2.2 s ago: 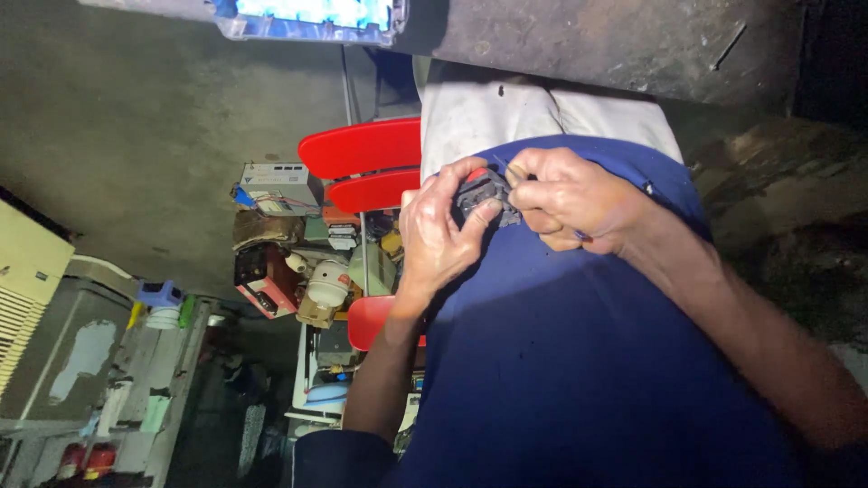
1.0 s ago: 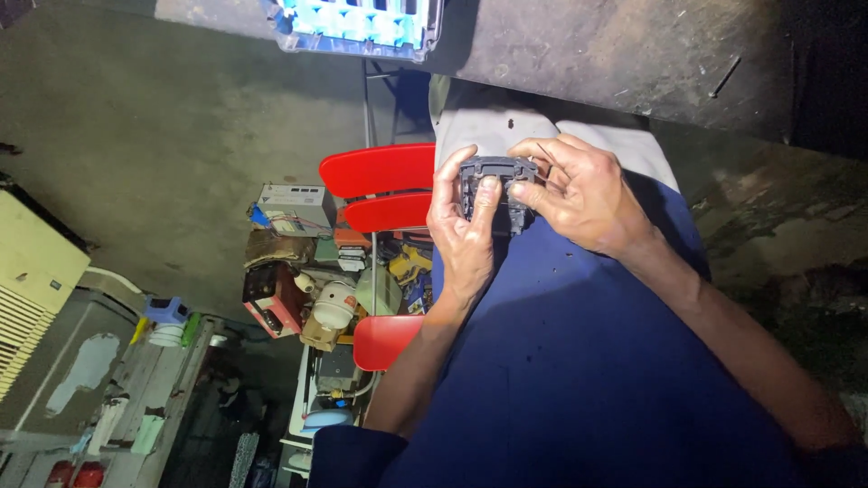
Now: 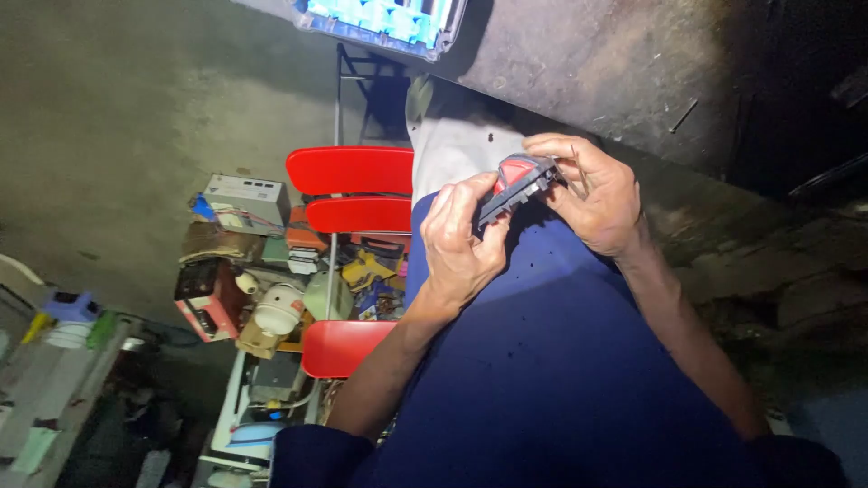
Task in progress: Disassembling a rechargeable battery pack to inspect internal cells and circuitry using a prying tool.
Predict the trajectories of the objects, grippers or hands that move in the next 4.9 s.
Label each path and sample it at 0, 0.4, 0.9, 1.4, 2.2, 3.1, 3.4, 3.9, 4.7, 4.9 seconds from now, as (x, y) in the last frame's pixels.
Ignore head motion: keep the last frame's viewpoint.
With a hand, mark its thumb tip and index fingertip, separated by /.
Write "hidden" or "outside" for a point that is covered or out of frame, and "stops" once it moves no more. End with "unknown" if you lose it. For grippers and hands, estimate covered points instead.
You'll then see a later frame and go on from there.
battery top cover with red latches: (517, 188) (517, 193) (485, 190) (504, 188) (517, 206) (493, 213) (490, 210) stops
thin metal prying tool: (575, 174) (568, 188) (563, 178) (568, 186) (577, 199) (551, 211) (549, 206) (563, 199) (563, 198) (560, 218)
left hand: (510, 205)/(497, 180) (506, 213)/(500, 191) (492, 201)/(482, 174) (505, 191)/(499, 170) (514, 248)/(527, 226) (489, 205)/(480, 180) (491, 200)/(479, 176) (484, 199)/(470, 173) (478, 185)/(470, 176) (485, 191)/(471, 177)
right hand: (538, 187)/(531, 148) (533, 184)/(539, 159) (517, 189)/(529, 162) (530, 175)/(538, 143) (538, 251)/(542, 157) (512, 245)/(523, 189) (514, 239)/(519, 186) (508, 247)/(553, 190) (512, 247)/(546, 168) (520, 237)/(534, 172)

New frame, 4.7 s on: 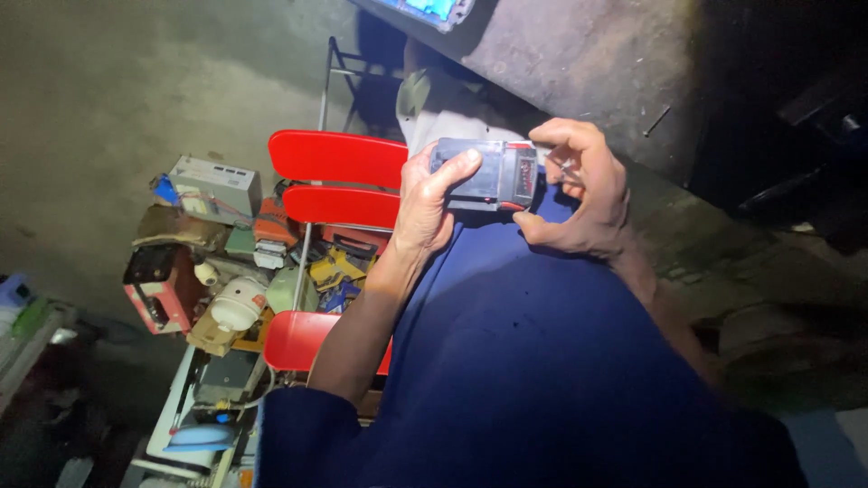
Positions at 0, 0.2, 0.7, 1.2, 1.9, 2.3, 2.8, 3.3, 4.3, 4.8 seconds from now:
battery top cover with red latches: (486, 175) (487, 173) (493, 170) (489, 173) (493, 176) (502, 194) (488, 177) (478, 189) (475, 53) (504, 31)
thin metal prying tool: (560, 167) (554, 188) (538, 195) (535, 202) (547, 199) (554, 197) (546, 208) (536, 219) (634, 82) (689, 3)
left hand: (480, 153)/(471, 146) (487, 157)/(474, 144) (488, 160)/(475, 138) (495, 168)/(480, 146) (495, 205)/(467, 170) (504, 215)/(504, 181) (486, 214)/(459, 129) (492, 223)/(483, 158) (485, 115)/(466, 29) (485, 145)/outside
right hand: (509, 211)/(548, 137) (515, 206)/(536, 139) (515, 203)/(552, 182) (507, 215)/(538, 174) (508, 206)/(536, 150) (503, 212)/(516, 171) (533, 203)/(528, 179) (527, 232)/(515, 188) (585, 30)/outside (550, 75)/outside

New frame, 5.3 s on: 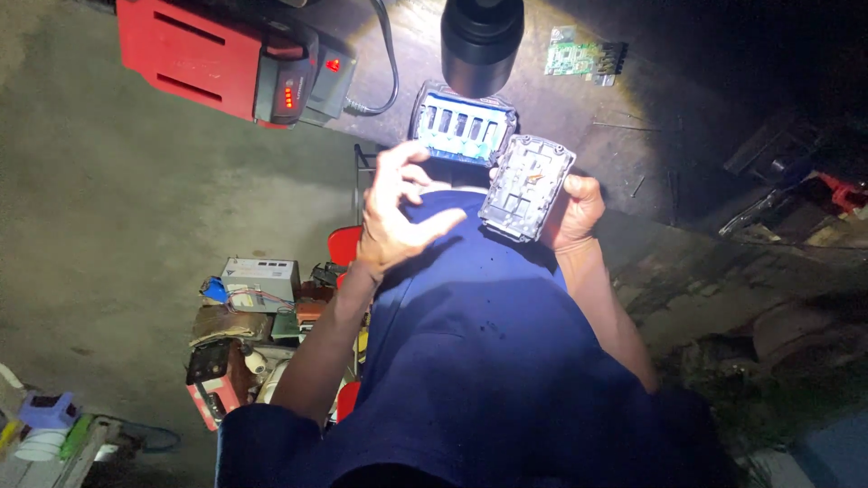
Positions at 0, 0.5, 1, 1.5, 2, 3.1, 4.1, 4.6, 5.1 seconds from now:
battery top cover with red latches: (526, 187) (559, 180) (559, 178) (555, 176) (554, 179) (582, 177) (538, 195) (532, 196) (529, 188)
battery base with blue cell holder: (462, 127) (484, 138) (483, 137) (488, 135) (498, 137) (493, 137) (480, 182) (489, 189) (487, 182)
left hand: (462, 215)/(419, 145) (463, 205)/(430, 154) (486, 185)/(450, 112) (493, 183)/(455, 118) (487, 188)/(457, 123) (489, 186)/(462, 130) (492, 242)/(512, 153) (495, 244)/(506, 157) (506, 231)/(505, 153)
right hand: (564, 187)/(527, 142) (597, 178)/(562, 134) (590, 171)/(570, 135) (580, 168)/(585, 147) (566, 177)/(594, 136) (552, 181)/(620, 158) (521, 234)/(546, 159) (515, 245)/(533, 163) (510, 230)/(531, 155)

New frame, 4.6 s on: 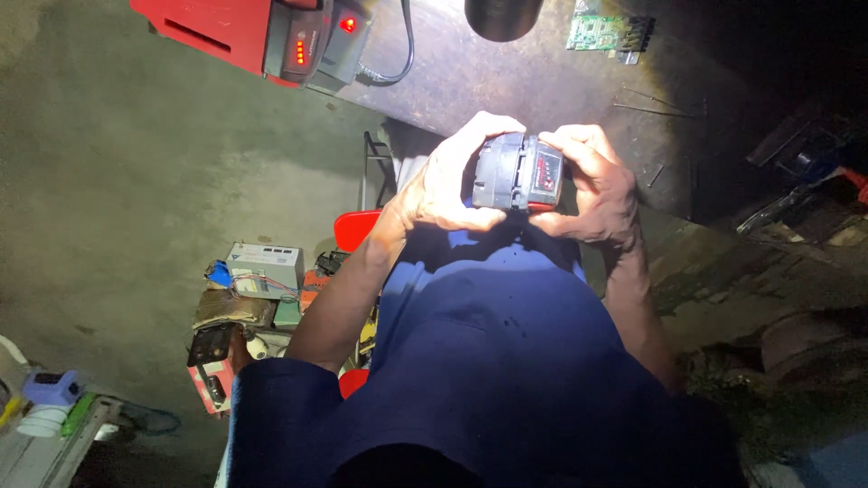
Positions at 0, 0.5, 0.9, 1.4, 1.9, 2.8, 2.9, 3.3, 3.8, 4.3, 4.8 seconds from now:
battery top cover with red latches: (544, 174) (541, 165) (540, 168) (536, 173) (531, 188) (521, 205) (519, 205) (514, 204) (494, 134) (507, 133) (509, 141)
battery base with blue cell holder: (499, 172) (498, 163) (501, 166) (498, 170) (493, 184) (483, 200) (482, 200) (477, 201) (465, 159) (496, 168) (499, 179)
left hand: (504, 222)/(519, 129) (516, 208)/(518, 125) (521, 211)/(522, 126) (523, 227)/(517, 130) (520, 245)/(518, 150) (506, 255)/(507, 165) (506, 255)/(508, 165) (509, 241)/(510, 179) (450, 107)/(456, 94) (433, 120)/(471, 102) (491, 120)/(487, 91)
right hand: (524, 224)/(547, 139) (520, 210)/(544, 132) (520, 218)/(541, 139) (515, 221)/(538, 146) (503, 231)/(528, 156) (486, 244)/(514, 172) (485, 244)/(515, 172) (478, 235)/(510, 170) (512, 190)/(533, 111) (480, 213)/(526, 142) (494, 210)/(518, 160)

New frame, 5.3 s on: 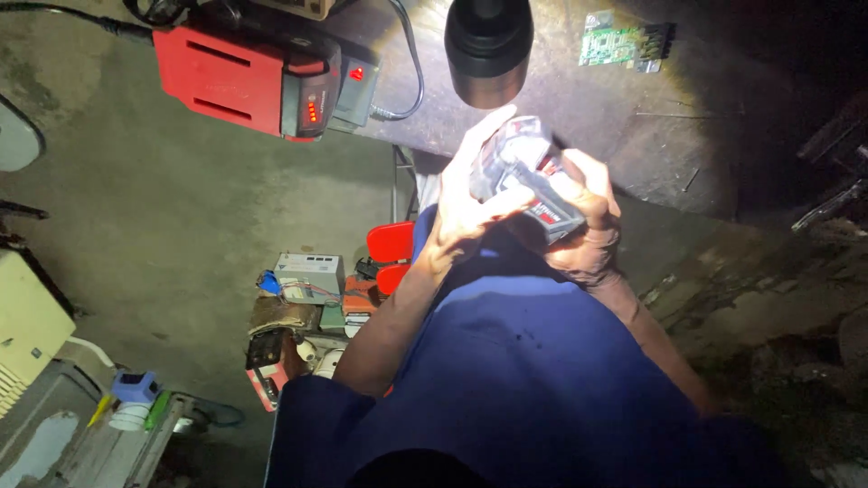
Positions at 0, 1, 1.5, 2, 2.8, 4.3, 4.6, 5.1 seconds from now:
battery top cover with red latches: (538, 153) (539, 229) (537, 230) (537, 236) (536, 235) (527, 220) (523, 213) (542, 171)
battery base with blue cell holder: (529, 201) (498, 229) (497, 231) (497, 237) (499, 233) (492, 219) (488, 214) (504, 182)
left hand: (530, 191)/(506, 112) (525, 273)/(514, 186) (521, 275)/(514, 191) (519, 280)/(514, 198) (520, 277)/(519, 193) (517, 265)/(509, 183) (513, 258)/(503, 176) (538, 214)/(521, 148)
right hand: (560, 190)/(558, 162) (520, 277)/(537, 196) (518, 275)/(534, 199) (515, 280)/(529, 203) (516, 277)/(529, 200) (511, 257)/(517, 189) (515, 248)/(513, 186) (529, 208)/(539, 137)

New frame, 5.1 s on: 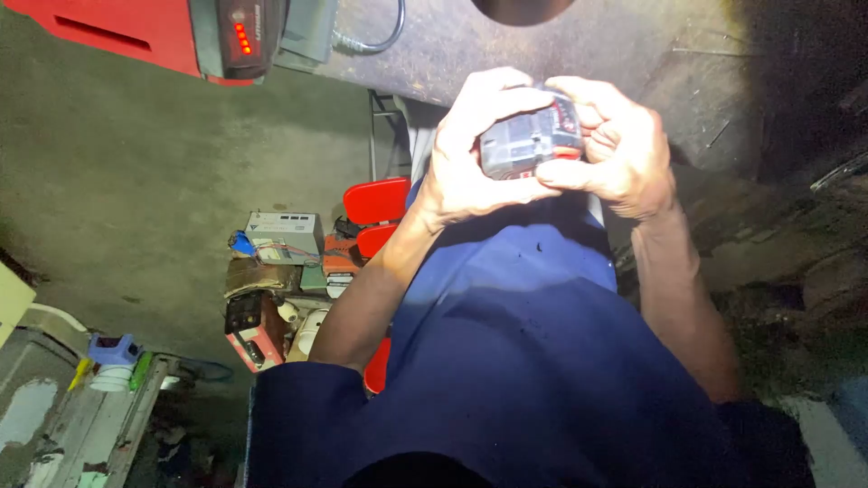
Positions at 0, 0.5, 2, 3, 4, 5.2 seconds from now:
battery top cover with red latches: (563, 129) (634, 24) (580, 163) (599, 181) (627, 172) (631, 153)
battery base with blue cell holder: (513, 144) (584, 21) (537, 151) (524, 179) (530, 176) (538, 165)
left hand: (558, 186)/(541, 98) (582, 86)/(598, 15) (588, 214)/(548, 92) (474, 103)/(560, 119) (482, 76)/(589, 118) (482, 65)/(589, 115)
right hand: (544, 176)/(556, 82) (619, 79)/outside (551, 184)/(580, 120) (613, 178)/(590, 135) (679, 141)/(603, 105) (698, 128)/(569, 111)

